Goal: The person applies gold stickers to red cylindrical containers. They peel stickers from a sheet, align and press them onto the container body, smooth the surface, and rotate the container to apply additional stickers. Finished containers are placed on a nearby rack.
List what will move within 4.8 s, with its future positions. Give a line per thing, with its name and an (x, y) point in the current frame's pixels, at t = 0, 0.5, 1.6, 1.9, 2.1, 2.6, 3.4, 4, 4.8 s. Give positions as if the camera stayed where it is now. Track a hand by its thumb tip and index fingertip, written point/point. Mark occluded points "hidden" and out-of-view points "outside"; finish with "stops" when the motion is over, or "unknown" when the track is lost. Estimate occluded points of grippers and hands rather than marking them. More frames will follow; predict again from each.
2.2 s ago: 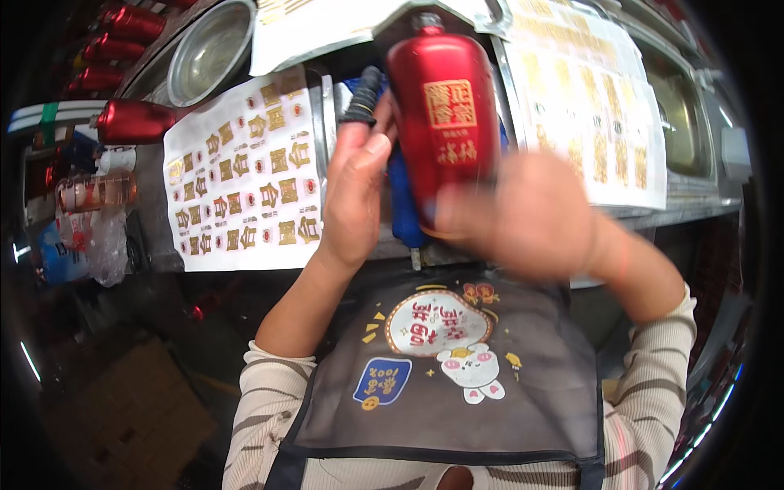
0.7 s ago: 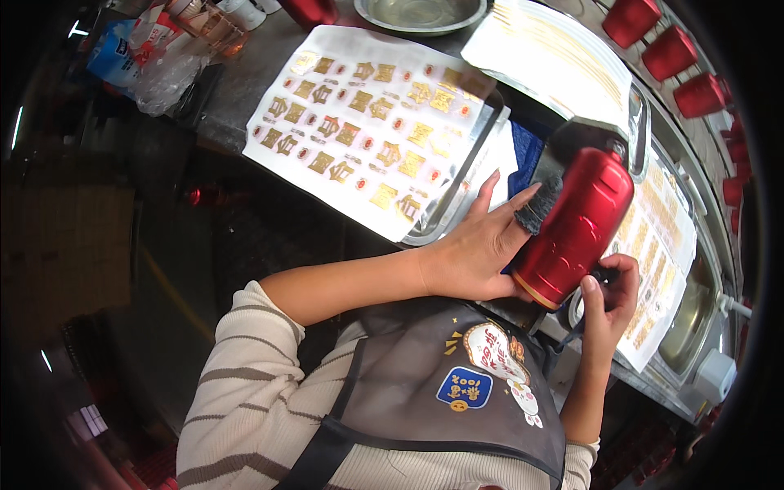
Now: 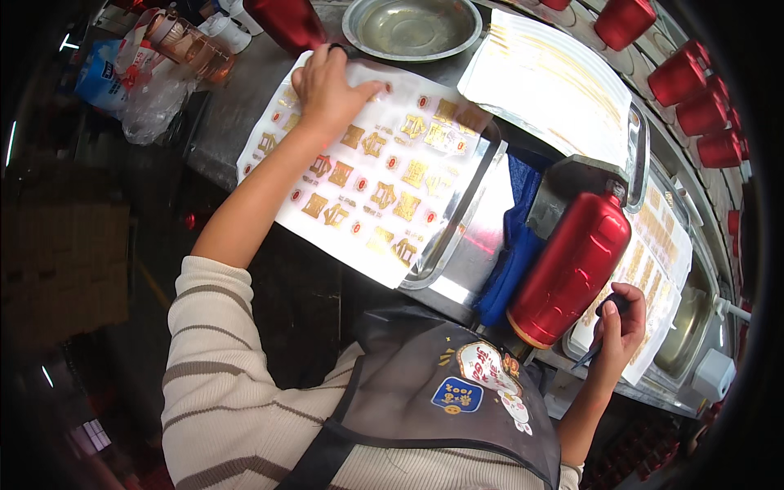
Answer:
blue scraper card: (603, 328) (604, 320) (584, 332) (576, 332) (570, 331) (567, 328) (570, 335) (583, 334) (581, 331)
gold Chinese character sticker: (356, 86) (347, 78) (389, 33) (470, 76) (576, 259) (576, 250) (569, 246) (582, 255) (578, 253)
left hand: (377, 83)/(344, 63) (357, 54)/(353, 56) (399, 12)/(389, 6) (461, 84)/(458, 68) (563, 245)/(586, 199) (604, 238)/(612, 219) (587, 192)/(594, 157) (572, 290)/(568, 214) (573, 277)/(559, 213)
right hand: (607, 303)/(614, 288) (613, 296)/(617, 280) (574, 321)/(596, 295) (532, 332)/(590, 280) (541, 327)/(594, 275) (577, 281)/(602, 238) (579, 285)/(606, 239) (575, 289)/(610, 229) (588, 277)/(618, 225)

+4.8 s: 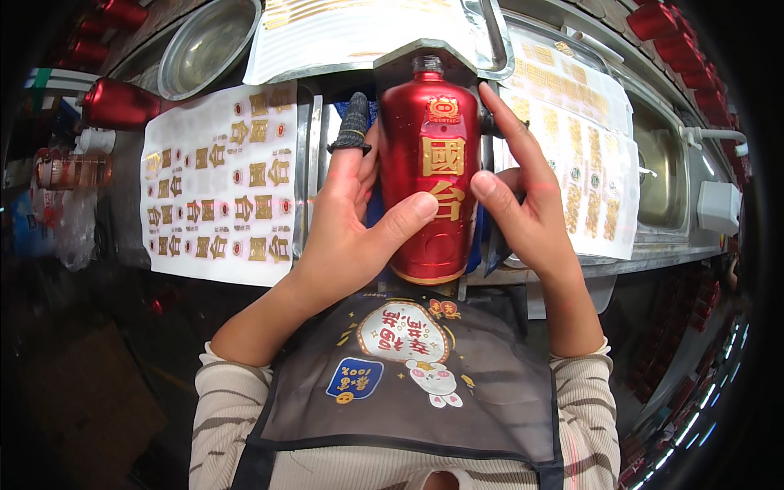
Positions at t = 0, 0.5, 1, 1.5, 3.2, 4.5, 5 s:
blue scraper card: (497, 245) (480, 214) (473, 205) (475, 210) (490, 266) stops
gold Chinese character sticker: (442, 162) (438, 169) (438, 171) (436, 177) (441, 159) stops
left hand: (434, 194)/(395, 133) (433, 151)/(402, 123) (430, 115)/(402, 98) (430, 118)/(400, 105) (419, 204)/(378, 177) (433, 205)/(386, 175) (445, 203)/(398, 163)
right hand: (469, 181)/(484, 104) (453, 136)/(477, 102) (447, 121)/(466, 97) (450, 125)/(463, 99) (471, 196)/(480, 153) (458, 198)/(479, 150) (463, 196)/(480, 152)

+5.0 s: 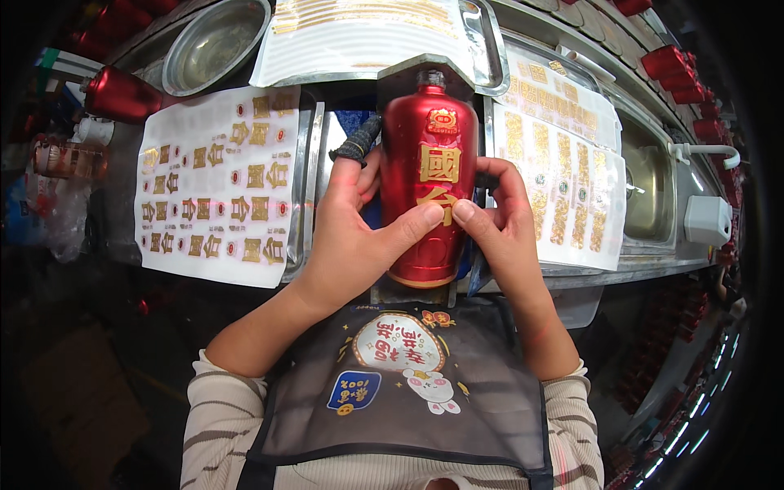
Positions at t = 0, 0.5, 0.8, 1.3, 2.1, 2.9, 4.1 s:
blue scraper card: (478, 267) (503, 187) (508, 79) (480, 151) (473, 244) (494, 279) (465, 266)
left hand: (439, 209)/(394, 169) (449, 213)/(395, 152) (448, 217)/(400, 156) (444, 218)/(397, 152) (432, 203)/(395, 156) (432, 257)/(417, 219) (424, 165)/(423, 132)
right hand: (456, 203)/(472, 162) (479, 191)/(504, 141) (496, 65)/(518, 40) (482, 162)/(478, 134) (467, 248)/(485, 230) (492, 214)/(493, 216) (450, 198)/(480, 173)

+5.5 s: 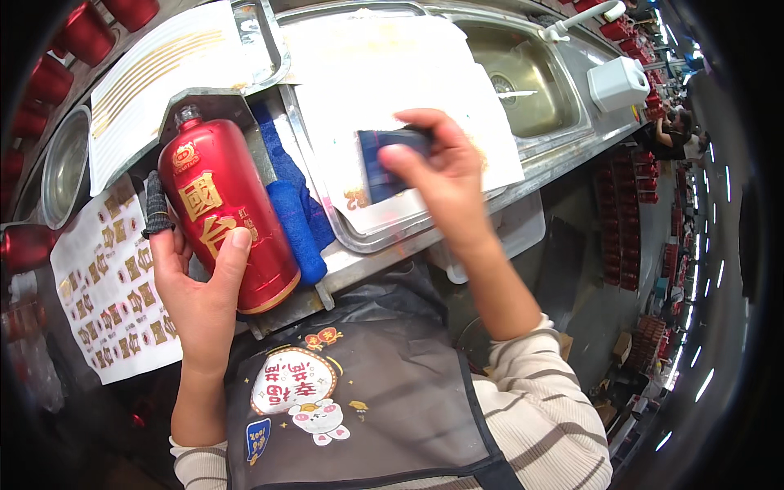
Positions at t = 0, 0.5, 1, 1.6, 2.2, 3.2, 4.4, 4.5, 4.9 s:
blue scraper card: (390, 163) (524, 174) (548, 151) (556, 114) (578, 162) (372, 273) (368, 271) stops
gold dragon band sticker: hidden (483, 118) (509, 113) (522, 90) (184, 323) (212, 322) (213, 310) stops
left hand: (232, 231)/(196, 200) (186, 244)/(182, 221) (168, 260)/(171, 236) (97, 253)/(94, 213) (253, 225)/(256, 127) (195, 285)/(187, 273) (200, 274)/(193, 265) stops
right hand: (385, 153)/(392, 120) (495, 134)/(500, 132) (524, 113)/(527, 117) (543, 93)/(549, 93) (376, 75)/(404, 62) (301, 229)/(309, 225) (303, 224)/(311, 224) (303, 224)/(310, 224) (297, 218)/(309, 224)

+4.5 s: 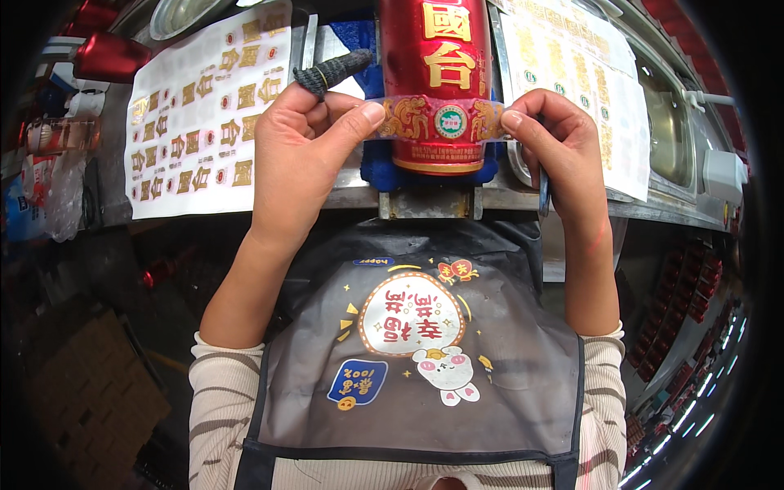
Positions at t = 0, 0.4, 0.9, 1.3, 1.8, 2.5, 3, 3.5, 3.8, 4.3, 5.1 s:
blue scraper card: (544, 190) (541, 187) (539, 185) (535, 184) (529, 186) (526, 190) (521, 187) (521, 189) (523, 189) (517, 191) (533, 196)
left hand: (376, 107)/(367, 99) (377, 106)/(367, 95) (380, 104)/(368, 96) (384, 102)/(370, 97) (406, 110)/(374, 52) (432, 123)/(395, 59) (440, 119)/(402, 64) (443, 118)/(408, 64) (410, 87)/(402, 59) (439, 81)/(419, 60) (422, 114)/(389, 58)
right hand: (507, 119)/(508, 124) (505, 110)/(508, 122) (501, 111)/(505, 122) (497, 111)/(499, 119) (495, 107)/(494, 78) (481, 120)/(491, 77) (484, 109)/(488, 74) (483, 117)/(491, 74) (479, 104)/(492, 73) (471, 97)/(490, 74) (498, 122)/(492, 86)

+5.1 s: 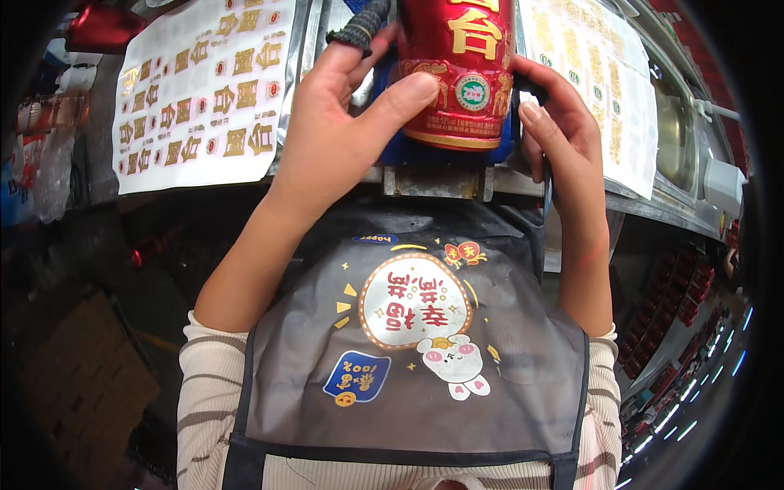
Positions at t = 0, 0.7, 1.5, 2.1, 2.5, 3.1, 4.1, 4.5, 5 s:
red bottle: (458, 51) (458, 58) (453, 54) (450, 42) (455, 44) (447, 43) (461, 37) (456, 35) (458, 41)
blue scraper card: (546, 184) (538, 194) (526, 199) (533, 123) (516, 124) (524, 106) (542, 131) (518, 149) (534, 104)
gold Chinese character sticker: (475, 24) (480, 29) (465, 27) (464, 11) (470, 14) (461, 7) hidden hidden hidden
gold dragon band sticker: (472, 94) (473, 95) (457, 93) (456, 96) (456, 99) (448, 96) (472, 96) (464, 91) (485, 95)
left hand: (441, 86)/(406, 28) (422, 95)/(402, 36) (431, 113)/(401, 36) (432, 118)/(399, 40) (434, 123)/(395, 35) (449, 154)/(423, 37) (447, 78)/(420, 34) (432, 131)/(405, 26) (460, 141)/(440, 44)
right hand: (517, 103)/(510, 67) (509, 114)/(514, 60) (492, 121)/(505, 62) (518, 112)/(542, 62) (536, 110)/(560, 91) (535, 88)/(547, 72) (536, 124)/(567, 107) (500, 141)/(527, 110) (504, 128)/(524, 96)

